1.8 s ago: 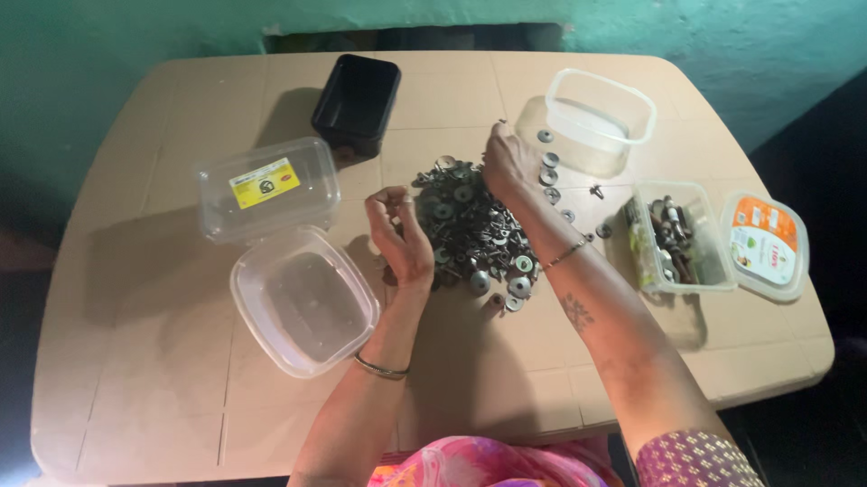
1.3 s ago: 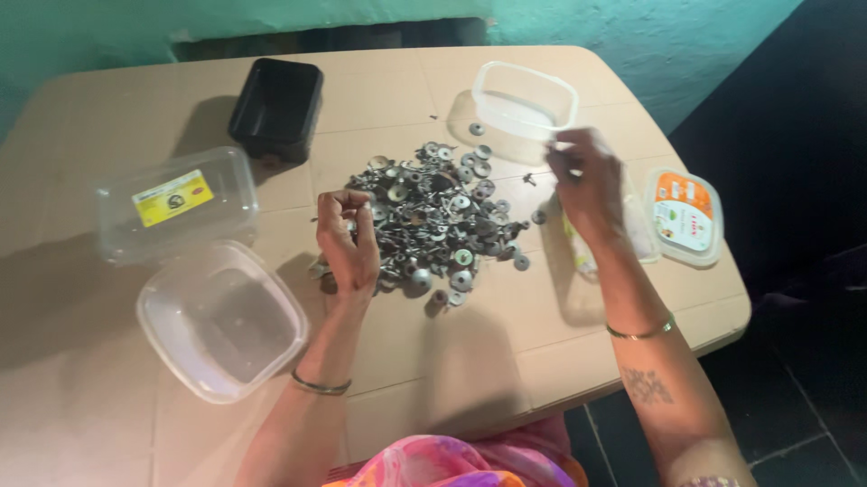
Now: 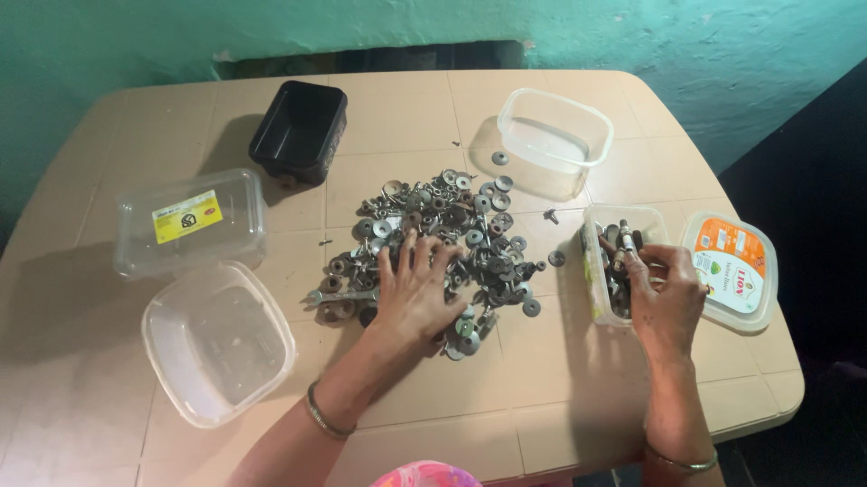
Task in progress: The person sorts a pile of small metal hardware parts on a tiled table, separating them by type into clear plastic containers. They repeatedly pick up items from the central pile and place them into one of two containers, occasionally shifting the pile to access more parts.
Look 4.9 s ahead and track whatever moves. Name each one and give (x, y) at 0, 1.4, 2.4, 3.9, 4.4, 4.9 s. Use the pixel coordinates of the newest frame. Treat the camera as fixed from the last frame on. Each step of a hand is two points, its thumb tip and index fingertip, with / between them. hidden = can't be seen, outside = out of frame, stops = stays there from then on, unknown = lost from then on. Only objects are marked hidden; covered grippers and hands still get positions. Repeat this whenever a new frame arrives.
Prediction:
pile of metal washers, screws and nuts: (436, 257) (429, 244) (427, 253) (419, 264) (415, 258) (415, 258)
small steel wrench: (339, 298) (339, 298) (339, 298) hidden hidden (356, 323)
left hand: (463, 303)/(451, 253) (367, 226)/(348, 213) (439, 289)/(431, 265) (355, 291)/(335, 266) (323, 326)/(327, 310) (357, 328)/(341, 318)
right hand: (632, 256)/(648, 250) (395, 291)/(385, 231) (500, 233)/(507, 217) (516, 229)/(534, 204) (504, 236)/(517, 214) (483, 250)/(490, 232)

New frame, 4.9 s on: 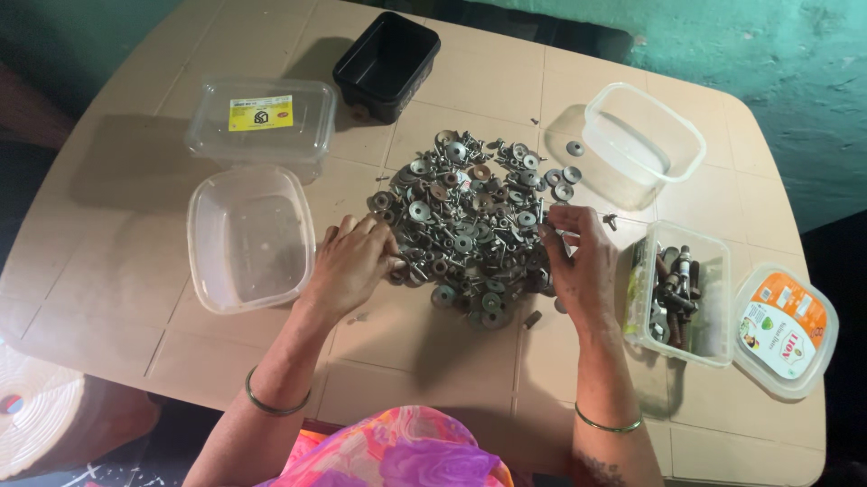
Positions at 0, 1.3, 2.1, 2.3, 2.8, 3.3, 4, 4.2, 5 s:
small steel wrench: (400, 260) (531, 203) (679, 251) (675, 249) hidden hidden hidden hidden hidden
rusty metal nut: hidden hidden hidden hidden (559, 200) (577, 219) (704, 266) (682, 292) (682, 292)
left hand: (399, 264)/(388, 250) (383, 105)/(339, 89) (457, 113)/(452, 108) (503, 141)/(492, 136) (560, 207)/(547, 205) (560, 218)/(559, 209) (479, 160)/(483, 150) (506, 191)/(512, 178) (508, 189)/(509, 174)
right hand: (543, 227)/(555, 212) (526, 224)/(518, 217) (703, 250)/(711, 245) (686, 262)/(697, 251) (588, 234)/(607, 209) (568, 242)/(577, 221) (708, 266)/(720, 262) (717, 249)/(730, 249) (655, 241)/(661, 225)

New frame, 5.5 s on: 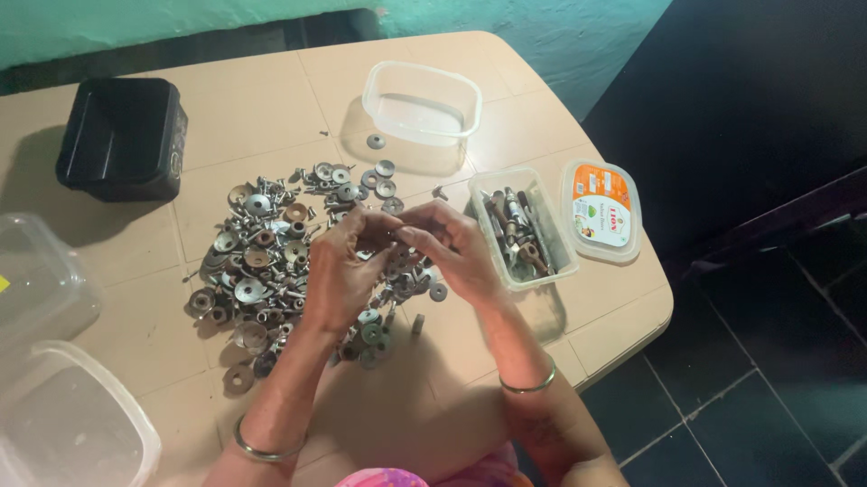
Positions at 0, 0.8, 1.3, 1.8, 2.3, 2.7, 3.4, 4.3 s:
pile of metal washers, screws and nuts: (298, 268) (327, 275) stops
rusty threaded fitting: (396, 233) (521, 202) (522, 214) hidden hidden hidden hidden hidden
rusty metal bushing: hidden hidden hidden hidden hidden (291, 213) (379, 235) (524, 205)
left hand: (395, 247)/(393, 223) (361, 279)/(352, 240) (289, 225)/(272, 203) (294, 216)/(275, 200) (275, 222)/(263, 210) (302, 231)/(298, 213) (373, 228)/(362, 224) (272, 246)/(265, 234)
right hand: (407, 232)/(398, 218) (518, 197)/(529, 187) (431, 216)/(428, 202) (411, 226)/(400, 204) (532, 203)/(542, 183) (487, 205)/(499, 185) (390, 251)/(395, 211) (533, 205)/(539, 195)

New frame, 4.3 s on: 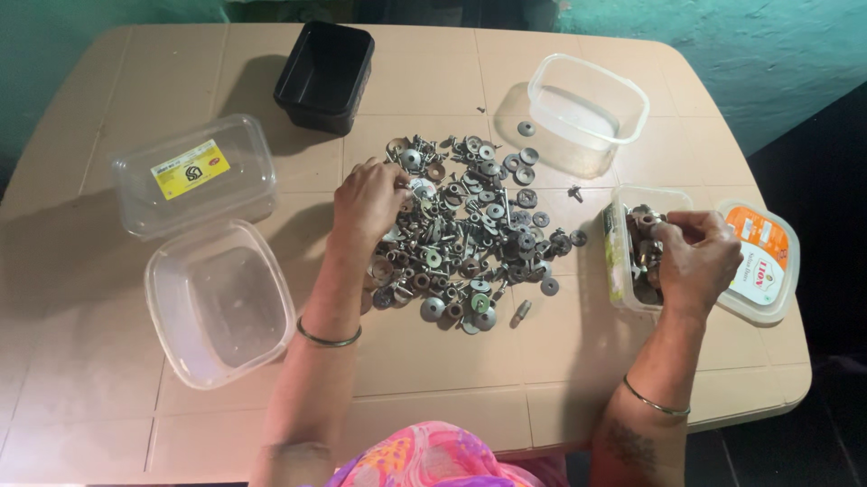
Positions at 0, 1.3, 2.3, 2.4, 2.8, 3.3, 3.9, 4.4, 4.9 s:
pile of metal washers, screws and nuts: (463, 233) (463, 233) (463, 233) (463, 233) (463, 233) (442, 237) (427, 237) stops
left hand: (408, 194)/(405, 182) (442, 196)/(432, 190) (376, 219)/(387, 177) (368, 191)/(362, 152) (373, 180)/(360, 157) (447, 216)/(425, 163) (393, 200)/(377, 173) (395, 313)/(385, 302) (418, 310)/(410, 289)
right hand: (665, 226)/(676, 217) (576, 223)/(580, 206) (663, 225)/(681, 219) (668, 222)/(685, 216) (671, 213)/(682, 210) (602, 214)/(611, 200) (564, 223)/(566, 208) (498, 285)/(492, 275) (484, 278)/(478, 263)

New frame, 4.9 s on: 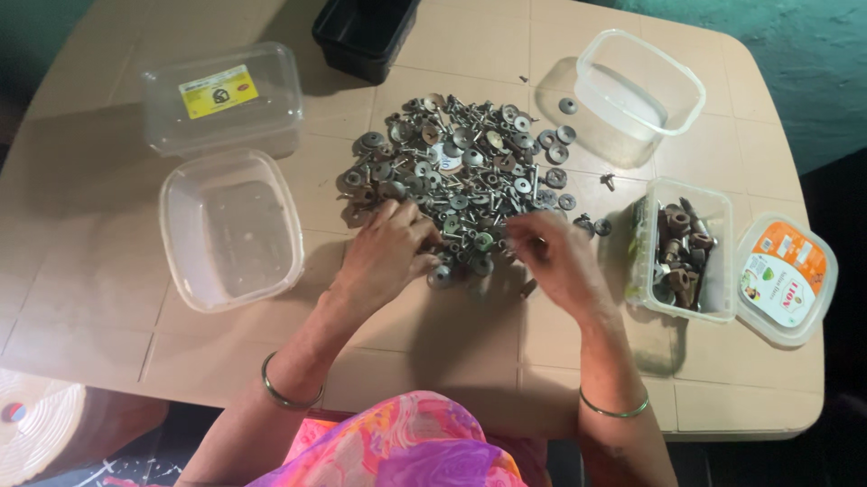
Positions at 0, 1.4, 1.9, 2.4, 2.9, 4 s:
dark metal bolt: (509, 243) (694, 214) stops
left hand: (436, 266)/(431, 243) (464, 292)/(463, 262) (485, 272)/(471, 257) (441, 226)/(427, 206) (374, 230)/(383, 206) (418, 147)/(414, 136)
right hand: (509, 244)/(506, 228) (692, 215)/(704, 200) (571, 234)/(572, 213) (543, 234)/(553, 224) (698, 244)/(712, 236) (567, 218)/(571, 210)

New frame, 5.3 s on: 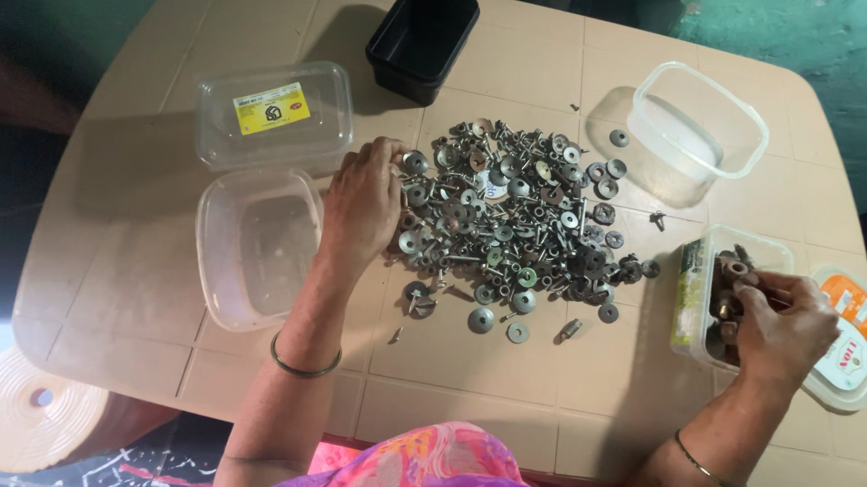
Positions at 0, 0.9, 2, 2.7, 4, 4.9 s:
left hand: (397, 168)/(400, 152) (415, 230)/(412, 216) (537, 267)/(521, 257) (473, 187)/(460, 183) (443, 238)/(460, 200) (536, 314)/(541, 243)
right hand: (745, 290)/(759, 283) (658, 261)/(658, 252) (531, 291)/(543, 253) (760, 271)/(770, 268) (649, 251)/(660, 240) (638, 254)/(656, 239)

